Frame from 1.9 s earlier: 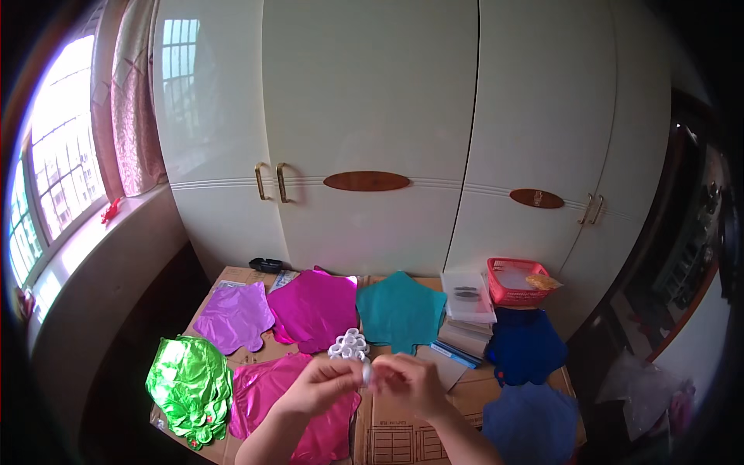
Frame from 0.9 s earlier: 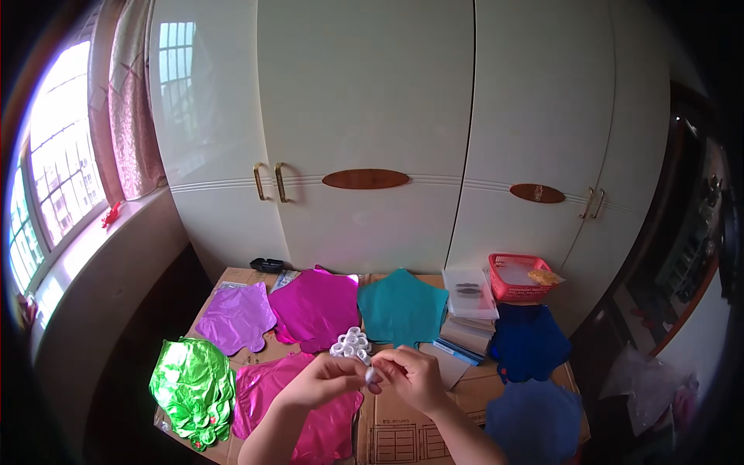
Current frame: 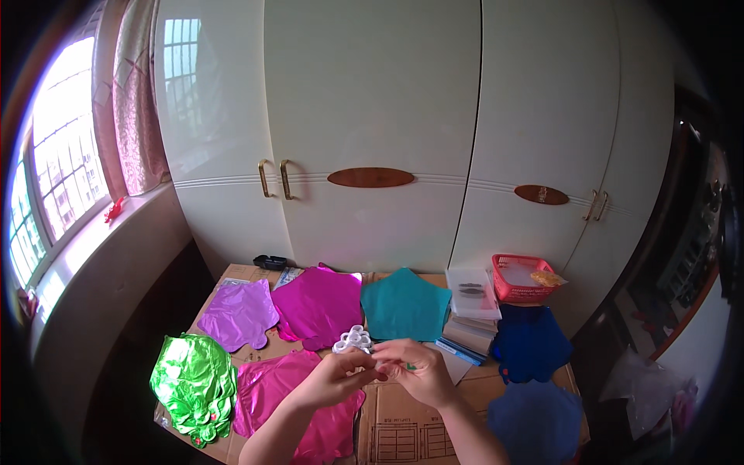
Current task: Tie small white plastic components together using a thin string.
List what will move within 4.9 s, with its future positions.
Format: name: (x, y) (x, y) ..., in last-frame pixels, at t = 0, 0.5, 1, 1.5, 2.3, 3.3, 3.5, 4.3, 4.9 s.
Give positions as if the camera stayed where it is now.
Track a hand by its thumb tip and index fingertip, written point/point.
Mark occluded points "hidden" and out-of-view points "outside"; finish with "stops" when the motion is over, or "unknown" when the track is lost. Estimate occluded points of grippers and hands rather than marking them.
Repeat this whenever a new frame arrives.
white ribbon: (378, 366) (379, 381) (376, 379) (380, 357) (375, 353) stops
left hand: (377, 376)/(381, 371) (377, 388)/(379, 387) (373, 383)/(364, 365) (369, 355)/(358, 346) (323, 342)/(321, 334) outside outside outside outside
right hand: (378, 367)/(380, 360) (380, 380)/(380, 371) (381, 377)/(379, 373) (383, 354)/(389, 350) (387, 354)/(381, 347) outside outside outside outside

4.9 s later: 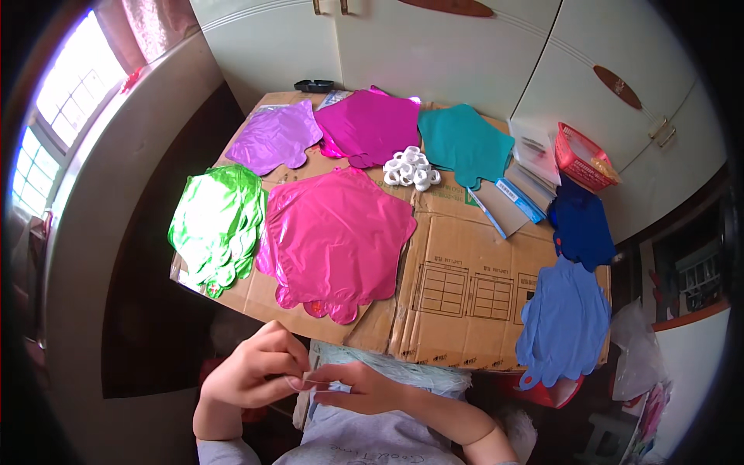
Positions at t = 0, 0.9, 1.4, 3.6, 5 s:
white ribbon: (309, 382) (310, 393) (311, 380) (113, 277) (432, 191)
left hand: (305, 384)/(300, 381) (304, 382)/(310, 382) (289, 382)/(294, 379) unknown
right hand: (320, 396)/(309, 381) (317, 410)/(317, 406) (319, 391)/(318, 385) (203, 337)/(211, 330) (466, 198)/(451, 167)

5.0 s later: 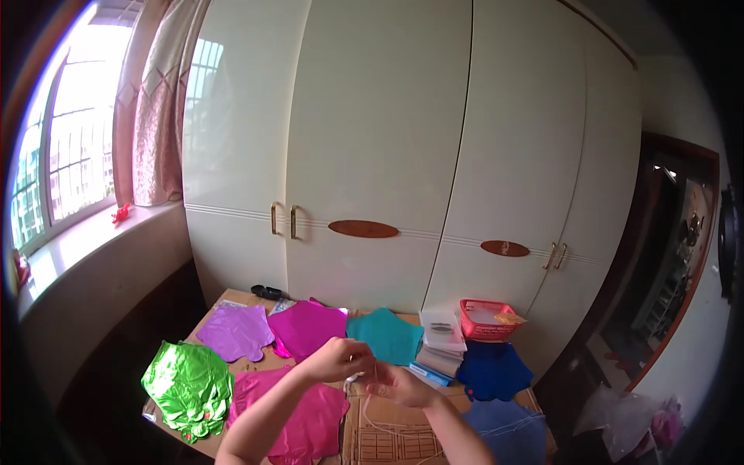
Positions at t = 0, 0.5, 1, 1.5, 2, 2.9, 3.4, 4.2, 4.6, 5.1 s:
white ribbon: (355, 378) (367, 358) (374, 372) (366, 356) (363, 359) (362, 359) (360, 373) (357, 355) (367, 380) (366, 358)
left hand: (371, 361)/(371, 360) (364, 360)/(375, 354) (366, 376)/(372, 374) (364, 363)/(370, 359) (362, 368)/(367, 360) (357, 374)/(366, 367) (354, 375)/(364, 374) (353, 366)/(361, 360) (359, 382)/(368, 376) (360, 367)/(369, 361)
right hand: (375, 379)/(366, 362) (379, 364)/(376, 362) (375, 364)/(373, 365) (372, 380)/(371, 377) (372, 373)/(369, 370) (367, 383)/(364, 381) (370, 379)/(368, 378) (368, 378)/(367, 371) (376, 369)/(374, 365) (372, 376)/(370, 371)

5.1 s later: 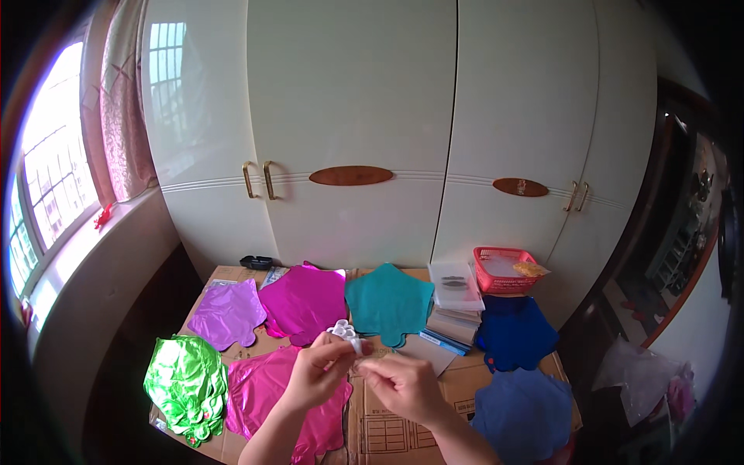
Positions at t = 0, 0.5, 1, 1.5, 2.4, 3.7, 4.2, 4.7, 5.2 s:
white ribbon: (357, 346) (355, 351) (357, 340) (369, 371) (366, 344) hidden hidden hidden hidden
left hand: (352, 357)/(362, 348) (349, 364)/(364, 355) (356, 355)/(364, 336) (364, 384)/(374, 379) (340, 338)/(326, 330) outside/(312, 461) outside outside outside
right hand: (365, 370)/(362, 364) (366, 357)/(361, 350) (370, 354)/(359, 353) (375, 377)/(369, 365) (373, 337)/(368, 337) (406, 459)/(389, 459) outside outside outside

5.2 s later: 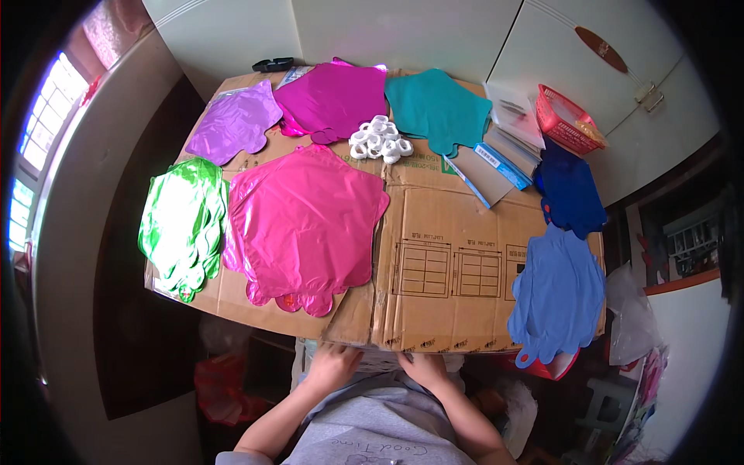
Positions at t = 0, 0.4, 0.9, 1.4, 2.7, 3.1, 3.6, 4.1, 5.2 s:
white ribbon: hidden hidden hidden (382, 368) (599, 278) (597, 311) (581, 337) (664, 367) (420, 123)
left hand: (358, 359)/(358, 350) (369, 349)/(371, 335) (366, 353)/(368, 343) (364, 350)/(363, 341) (362, 341)/(358, 324) (331, 328)/(330, 318) (320, 323)/(319, 318) (338, 381)/(342, 364) (376, 82)/(397, 86)
right hand: (399, 353)/(403, 343) (391, 355)/(396, 340) (380, 351)/(382, 335) (399, 387)/(400, 377) unknown

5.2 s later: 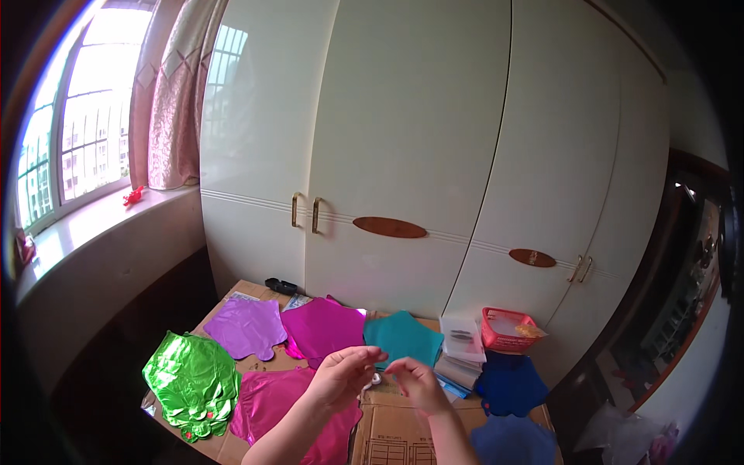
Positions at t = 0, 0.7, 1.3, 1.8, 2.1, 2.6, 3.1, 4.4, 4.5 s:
white ribbon: (385, 371) (383, 390) (379, 398) (400, 410) (373, 377) (392, 414) (388, 364) (409, 404) (395, 442)
left hand: (363, 348)/(374, 352) (372, 387)/(380, 387) (376, 397)/(387, 393) (389, 407)/(397, 406) (367, 381)/(378, 378) (381, 410)/(385, 419) (370, 366)/(387, 356) (398, 419)/(414, 411) (380, 438)/(390, 434)
right hand: (395, 367)/(388, 371) (391, 381)/(389, 379) (395, 397)/(393, 393) (420, 415)/(412, 427) (385, 433)/(379, 433) (440, 389)/(429, 396) outside/(400, 460) (396, 443)/(392, 439) (415, 449)/(411, 445)

